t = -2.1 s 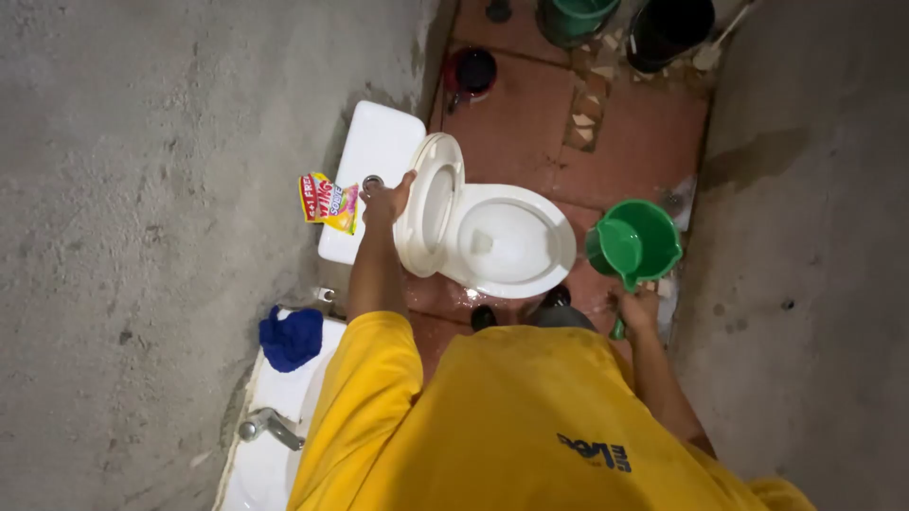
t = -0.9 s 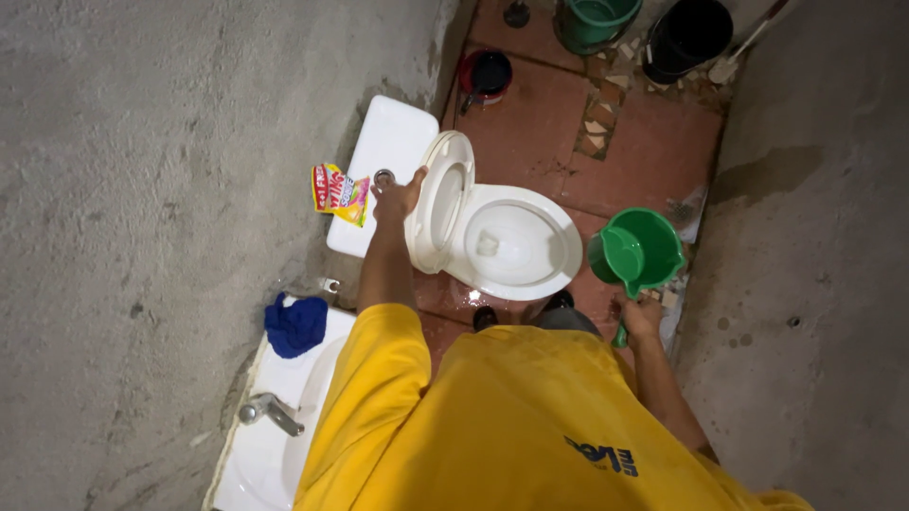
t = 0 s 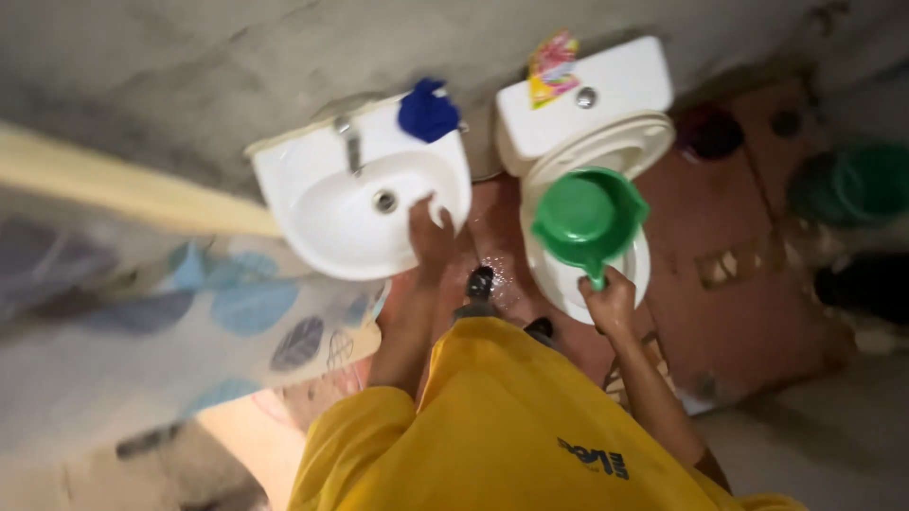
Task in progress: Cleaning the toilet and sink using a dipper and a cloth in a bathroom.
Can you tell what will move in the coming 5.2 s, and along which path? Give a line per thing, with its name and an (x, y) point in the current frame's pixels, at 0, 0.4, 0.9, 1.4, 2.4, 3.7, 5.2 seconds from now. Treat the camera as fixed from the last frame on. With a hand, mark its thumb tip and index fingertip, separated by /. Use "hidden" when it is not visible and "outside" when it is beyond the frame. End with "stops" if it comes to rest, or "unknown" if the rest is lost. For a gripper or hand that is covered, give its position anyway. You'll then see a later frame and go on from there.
green plastic dipper: (588, 219) (396, 203) (344, 206) (338, 207) (362, 208) (362, 210) (355, 216)
chrome faucet knob: (344, 126) (344, 126) (320, 121) (318, 134) (318, 134) (311, 124) (322, 133)
left hand: (442, 209)/(430, 193) (306, 150)/(289, 129) (327, 127)/(322, 118) (312, 137)/(305, 145) (323, 178)/(343, 172) (326, 219)/(321, 195) (322, 233)/(305, 208)
right hand: (582, 280)/(589, 274) (424, 251)/(431, 237) (365, 240)/(385, 233) (340, 214)/(345, 202) (351, 183)/(352, 193) (293, 137)/(295, 121) (343, 211)/(341, 213)

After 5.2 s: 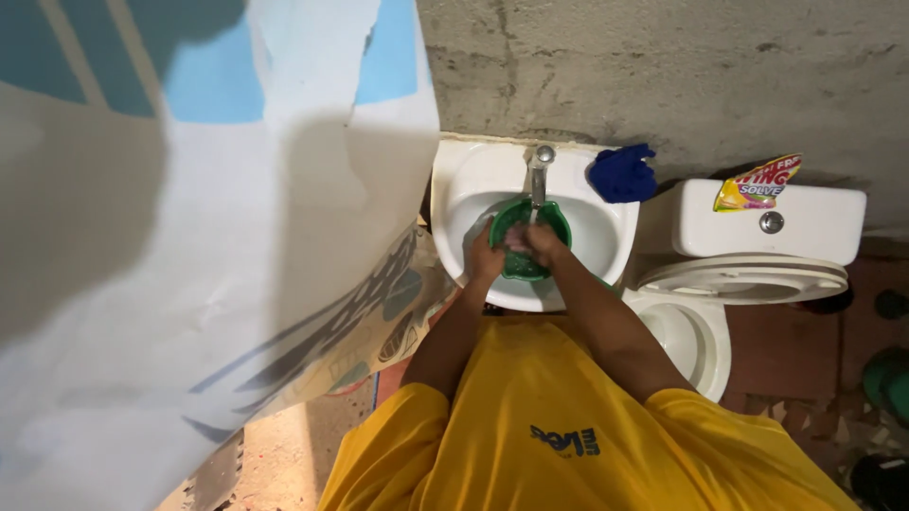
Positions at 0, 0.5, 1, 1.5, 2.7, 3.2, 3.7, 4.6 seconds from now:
green plastic dipper: (528, 238) (530, 238) (531, 234) (542, 229) (550, 229) (595, 219) (596, 148) (600, 243)
chrome faucet knob: (544, 155) (544, 155) (544, 155) (544, 155) (537, 130) (541, 120) (544, 124) (550, 132)
left hand: (497, 242)/(493, 211) (497, 241)/(493, 210) (504, 236)/(495, 209) (511, 226)/(508, 190) (558, 127)/(543, 121) (539, 141)/(547, 135) (531, 141)/(533, 136) (497, 254)/(484, 246)
right hand: (515, 226)/(510, 226) (521, 222)/(514, 223) (516, 246)/(515, 239) (565, 254)/(580, 271) (574, 269)/(578, 273) (591, 276)/(590, 287) (595, 213)/(589, 209) (616, 318)/(613, 298)

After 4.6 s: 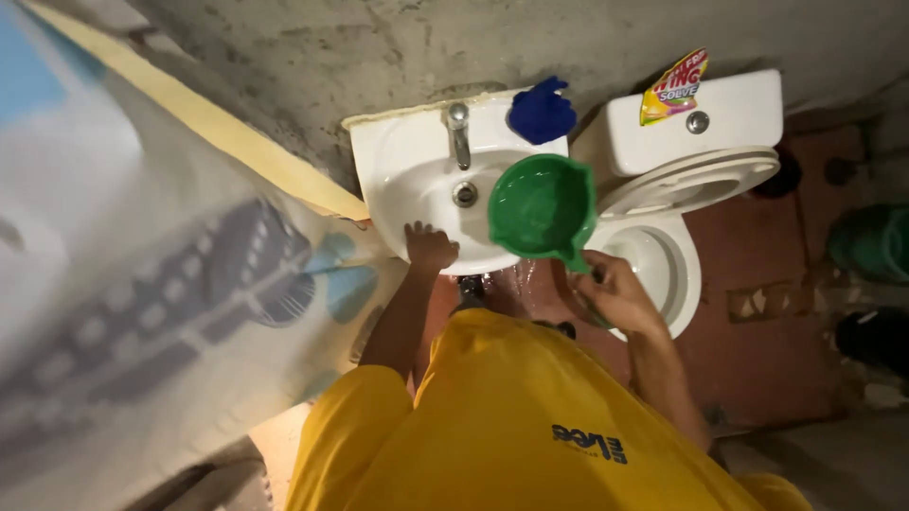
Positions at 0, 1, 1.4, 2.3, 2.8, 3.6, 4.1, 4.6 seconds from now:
green plastic dipper: (543, 207) (753, 268) (832, 293) (870, 391) (876, 324) outside outside outside
left hand: (454, 244)/(440, 239) (618, 250)/(601, 228) (680, 240)/(679, 250) (737, 336)/(728, 340) (688, 229)/(674, 229) (780, 305)/(764, 311) (824, 227)/(814, 223) (818, 282)/(807, 287)
right hand: (576, 280)/(569, 260) (740, 322)/(732, 323) (785, 346)/(782, 334) (814, 444)/(817, 431) (809, 374)/(808, 361) (863, 415)/(874, 418) outside (867, 434)/(884, 432)

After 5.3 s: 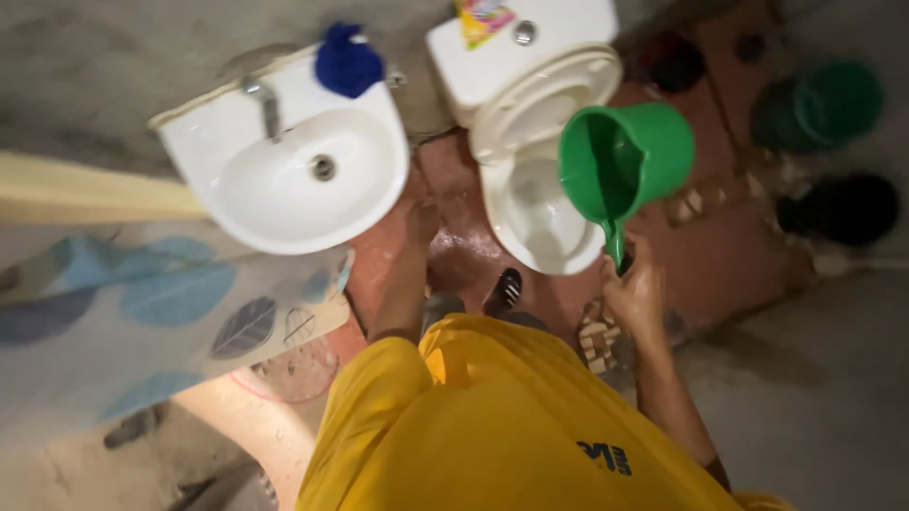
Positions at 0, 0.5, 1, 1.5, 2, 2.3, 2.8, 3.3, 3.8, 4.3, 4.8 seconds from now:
green plastic dipper: (623, 160) (334, 175) (280, 173) (296, 181) (283, 183) (283, 183) (283, 183) (269, 171) (277, 152) (285, 155) (286, 155)
chrome faucet knob: (249, 85) (249, 85) (245, 77) (222, 95) (208, 76) stops
left hand: (448, 200)/(449, 209) (280, 153)/(251, 135) (283, 92)/(277, 65) (289, 94)/(265, 91) (303, 170)/(311, 171) (303, 151)/(316, 153) (300, 154)/(317, 158) (301, 150)/(315, 165) (314, 174)/(314, 179) (320, 173)/(322, 187) (320, 177)/(322, 187)
right hand: (608, 258)/(620, 233) (398, 220)/(400, 216) (348, 212)/(361, 194) (322, 168)/(322, 167) (314, 169)/(314, 169) (318, 165)/(314, 165) (312, 168)/(302, 170) (326, 192)/(327, 166) (339, 200)/(343, 166) (343, 202)/(348, 170) (347, 203)/(354, 180)

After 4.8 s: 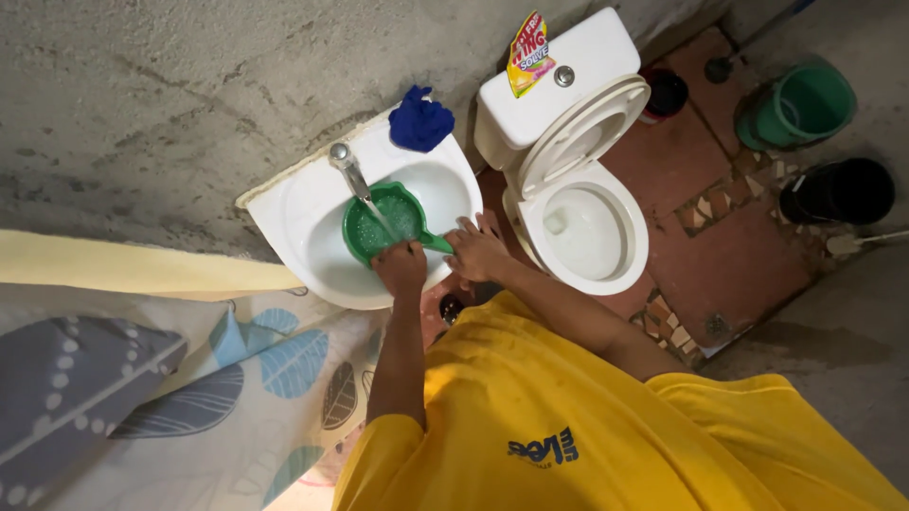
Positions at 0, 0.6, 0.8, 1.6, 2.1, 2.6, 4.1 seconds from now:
green plastic dipper: (384, 224) (385, 225) (385, 225) (385, 224) (386, 225) (385, 225) (401, 234)
left hand: (411, 240)/(410, 250) (412, 239)/(411, 249) (411, 239)/(410, 249) (412, 237)/(410, 247) (413, 238)/(412, 247) (415, 240)/(414, 248) (388, 206)/(400, 208)
right hand: (447, 260)/(446, 237) (448, 260)/(448, 237) (447, 258)/(448, 237) (448, 258)/(449, 236) (448, 259)/(448, 237) (448, 260)/(449, 239) (394, 220)/(393, 221)

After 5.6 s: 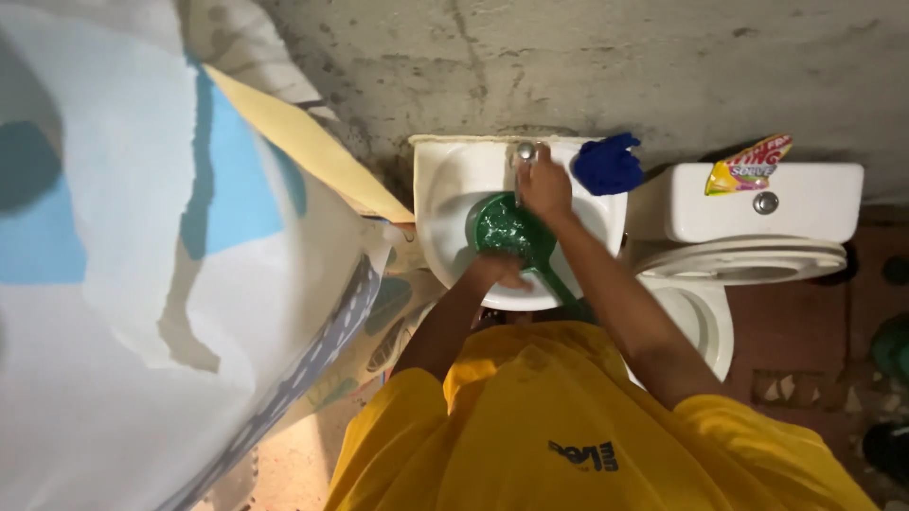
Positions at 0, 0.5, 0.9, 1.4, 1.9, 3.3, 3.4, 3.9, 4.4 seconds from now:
green plastic dipper: (511, 233) (513, 244) (576, 261) (832, 308) outside outside outside outside outside
white toilet seat ring: hidden hidden hidden (772, 270) (754, 308) (759, 349) (761, 346) (773, 308) (782, 313)
left hand: (529, 285)/(524, 270) (506, 285)/(508, 284) (552, 309)/(554, 308) (730, 258)/(736, 249) (795, 315)/(796, 300) (768, 398)/(795, 376) (774, 386)/(789, 363) (748, 309)/(755, 300) (801, 329)/(801, 314)
right hand: (518, 161)/(540, 145) (532, 291)/(544, 261) (592, 321)/(604, 310) (839, 369)/(839, 350) outside outside outside outside outside

